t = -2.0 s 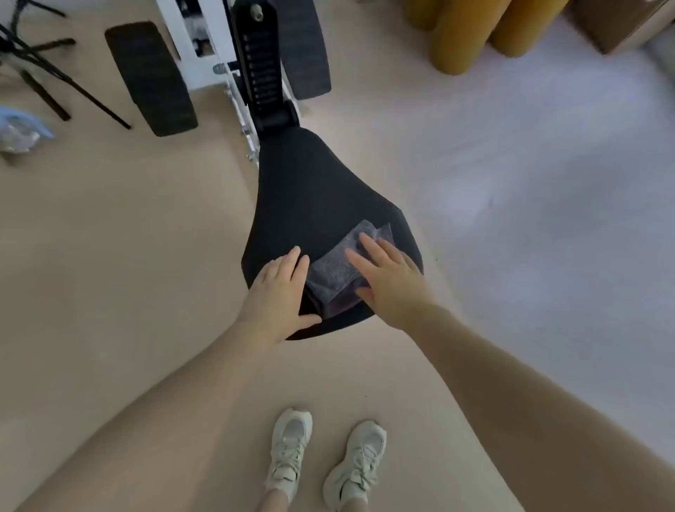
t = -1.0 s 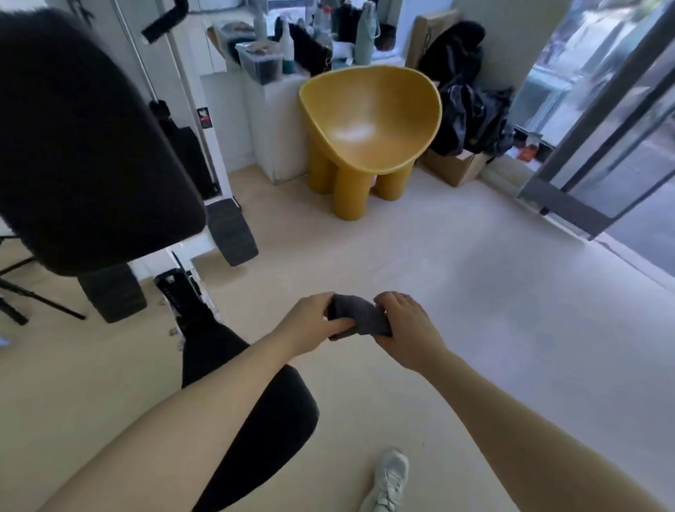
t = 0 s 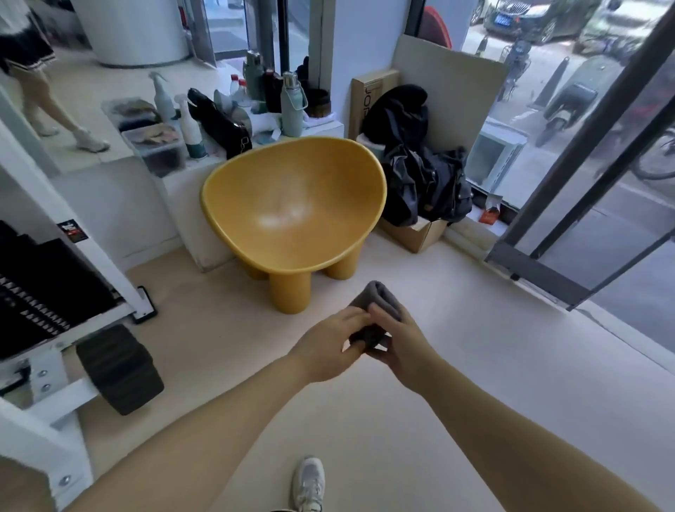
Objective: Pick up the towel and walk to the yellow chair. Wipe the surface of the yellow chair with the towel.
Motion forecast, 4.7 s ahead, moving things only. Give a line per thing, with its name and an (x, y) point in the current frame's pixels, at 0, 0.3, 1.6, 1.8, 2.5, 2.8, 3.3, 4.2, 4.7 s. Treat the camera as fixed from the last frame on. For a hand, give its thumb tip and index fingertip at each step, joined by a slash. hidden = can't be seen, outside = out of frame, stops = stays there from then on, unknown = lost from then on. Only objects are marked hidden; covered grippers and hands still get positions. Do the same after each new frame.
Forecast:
small gray towel: (373, 309) (352, 237) (246, 241) (242, 245) (239, 246) (281, 265) (250, 253) (267, 262) (234, 239)
left hand: (359, 338)/(376, 319) (302, 248)/(311, 226) (254, 255)/(232, 255) (254, 256)/(237, 254) (252, 259)/(237, 255) (256, 254)/(240, 255) (256, 257)/(241, 255) (252, 255)/(236, 250) (231, 244)/(213, 242)
right hand: (365, 305)/(361, 300) (354, 235)/(355, 224) (247, 236)/(236, 235) (246, 245)/(236, 241) (245, 246)/(234, 244) (286, 265)/(276, 266) (257, 254)/(246, 252) (275, 262)/(264, 263) (239, 244)/(229, 237)

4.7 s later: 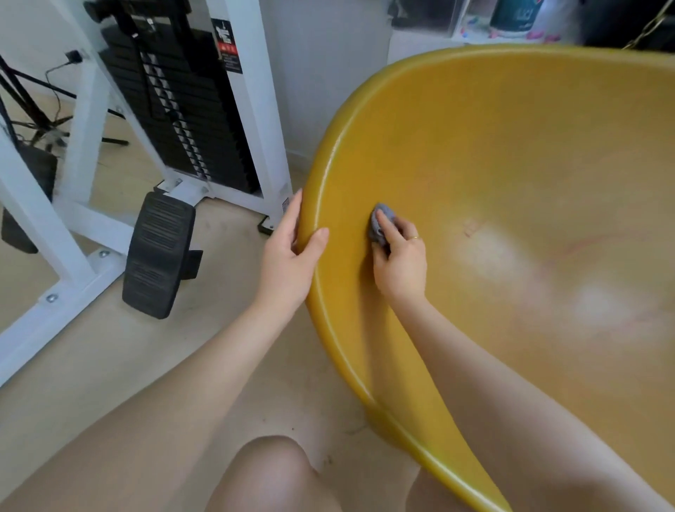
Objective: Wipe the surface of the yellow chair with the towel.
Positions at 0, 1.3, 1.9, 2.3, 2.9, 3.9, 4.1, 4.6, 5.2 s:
small gray towel: (380, 225) (401, 207) (400, 218) (398, 292) (416, 317) (434, 301) (463, 256) (435, 367) (435, 371)
left hand: (326, 224)/(301, 185) (331, 225)/(302, 163) (357, 272)/(360, 181) (365, 297)/(375, 213) (380, 324)/(394, 242) (412, 340)/(415, 251) (412, 339)/(416, 253) (416, 341)/(419, 253) (416, 341)/(431, 264)
right hand: (378, 241)/(375, 213) (414, 227)/(402, 195) (411, 231)/(398, 205) (405, 311)/(390, 286) (423, 333)/(408, 310) (444, 319)/(424, 296) (476, 265)/(457, 244) (451, 388)/(420, 366) (448, 389)/(426, 364)

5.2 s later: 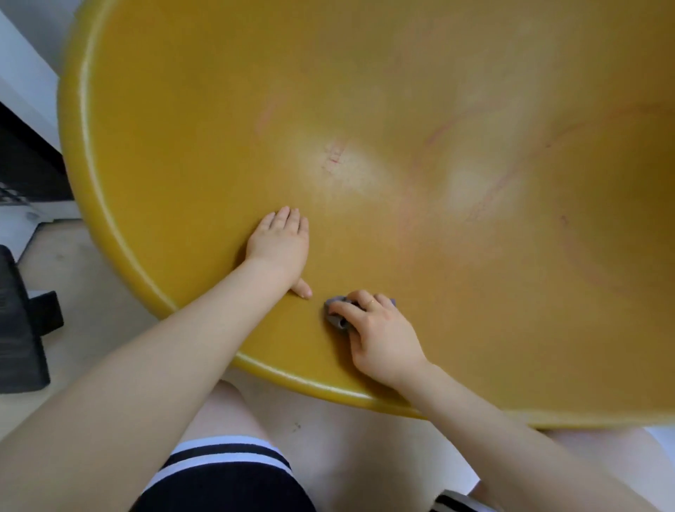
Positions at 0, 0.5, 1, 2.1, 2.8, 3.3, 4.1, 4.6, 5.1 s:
small gray towel: (340, 312) (362, 253) (428, 279) (367, 264) (368, 238) (405, 187) (396, 258) (427, 249) (414, 351)
left hand: (315, 291)/(303, 207) (334, 314)/(319, 232) (378, 329)/(338, 249) (357, 302)/(342, 245) (349, 282)/(331, 205) (356, 281)/(334, 205) (362, 278)/(339, 204) (376, 295)/(367, 239) (396, 366)/(367, 280)
right hand: (355, 324)/(331, 309) (371, 262)/(352, 243) (442, 287)/(419, 269) (381, 272)/(366, 265) (383, 258)/(366, 241) (422, 201)/(404, 183) (415, 262)/(389, 254) (449, 250)/(420, 239) (438, 354)/(408, 352)

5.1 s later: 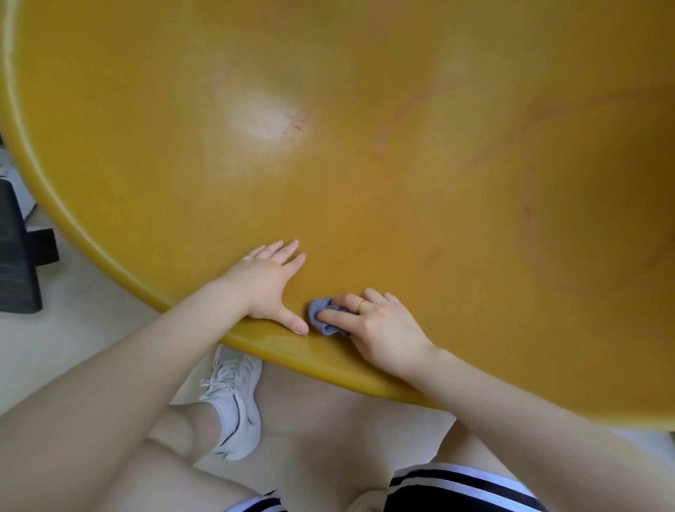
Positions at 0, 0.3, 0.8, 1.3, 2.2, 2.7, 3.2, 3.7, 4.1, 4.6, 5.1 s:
small gray towel: (328, 317) (397, 235) (406, 278) (312, 296) (304, 311) (397, 321) (477, 282) (436, 242) (402, 286) (414, 214) (441, 171)
left hand: (310, 329)/(306, 246) (319, 329)/(314, 250) (325, 328)/(315, 250) (275, 318)/(272, 245) (247, 347)/(267, 265) (330, 337)/(327, 259) (359, 321)/(349, 244) (364, 282)/(360, 229) (377, 287)/(371, 212) (376, 287)/(374, 215) (376, 288)/(382, 203)
right hand: (347, 322)/(326, 318) (416, 241)/(394, 223) (428, 285)/(400, 269) (314, 327)/(307, 306) (313, 332)/(299, 305) (405, 337)/(394, 307) (497, 298)/(473, 268) (454, 250)/(433, 229) (423, 296)/(392, 284) (429, 224)/(408, 205) (451, 175)/(435, 160)

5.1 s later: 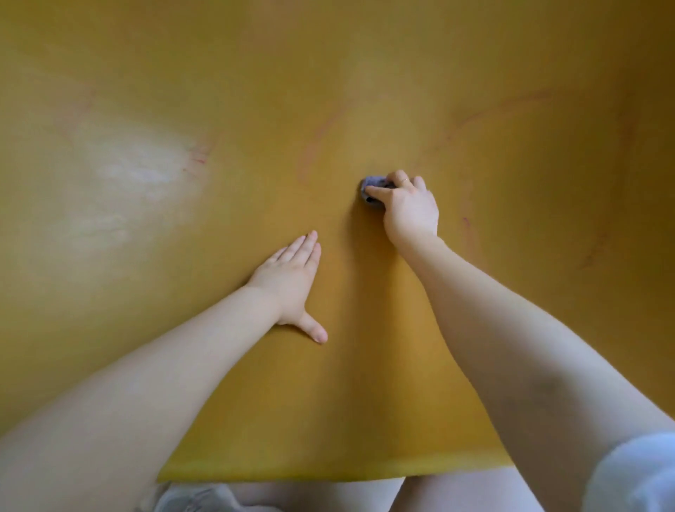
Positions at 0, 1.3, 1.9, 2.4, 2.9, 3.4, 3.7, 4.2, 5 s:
small gray towel: (374, 190) (439, 287) (435, 320) (442, 338) (478, 317) (588, 270) (461, 302) (466, 279) (440, 279)
left hand: (328, 337)/(318, 236) (333, 340)/(366, 246) (375, 316)/(386, 249) (425, 317)/(431, 229) (423, 319)/(431, 229) (422, 318)/(430, 229) (423, 318)/(431, 231) (422, 297)/(433, 214) (419, 293)/(432, 214)
right hand: (386, 194)/(366, 178) (454, 298)/(432, 272) (449, 339)/(430, 315) (450, 369)/(435, 346) (484, 345)/(473, 327) (596, 303)/(585, 289) (469, 307)/(451, 284) (481, 299)/(463, 281) (457, 289)/(432, 283)

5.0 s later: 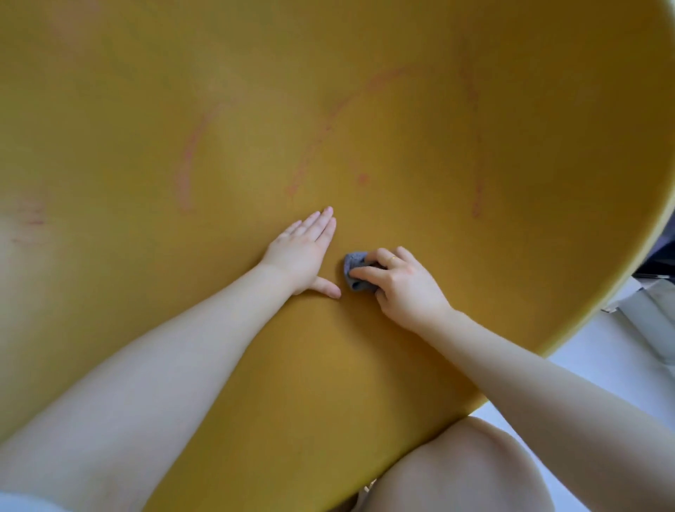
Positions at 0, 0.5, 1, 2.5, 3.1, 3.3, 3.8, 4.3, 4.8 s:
small gray towel: (360, 271) (348, 239) (416, 173) (482, 243) (559, 188) (459, 266) (579, 158) (573, 116) (458, 223)
left hand: (345, 290)/(334, 209) (318, 284)/(287, 196) (318, 283)/(303, 206) (395, 298)/(374, 211) (399, 301)/(395, 219) (404, 291)/(396, 217) (429, 268)/(425, 184) (428, 269)/(425, 186) (418, 247)/(426, 155)
right hand: (377, 278)/(354, 276) (353, 261)/(346, 245) (427, 194)/(417, 178) (495, 268)/(482, 266) (564, 220)/(553, 206) (471, 288)/(457, 279) (576, 185)/(567, 168) (593, 133)/(579, 131) (471, 231)/(456, 217)

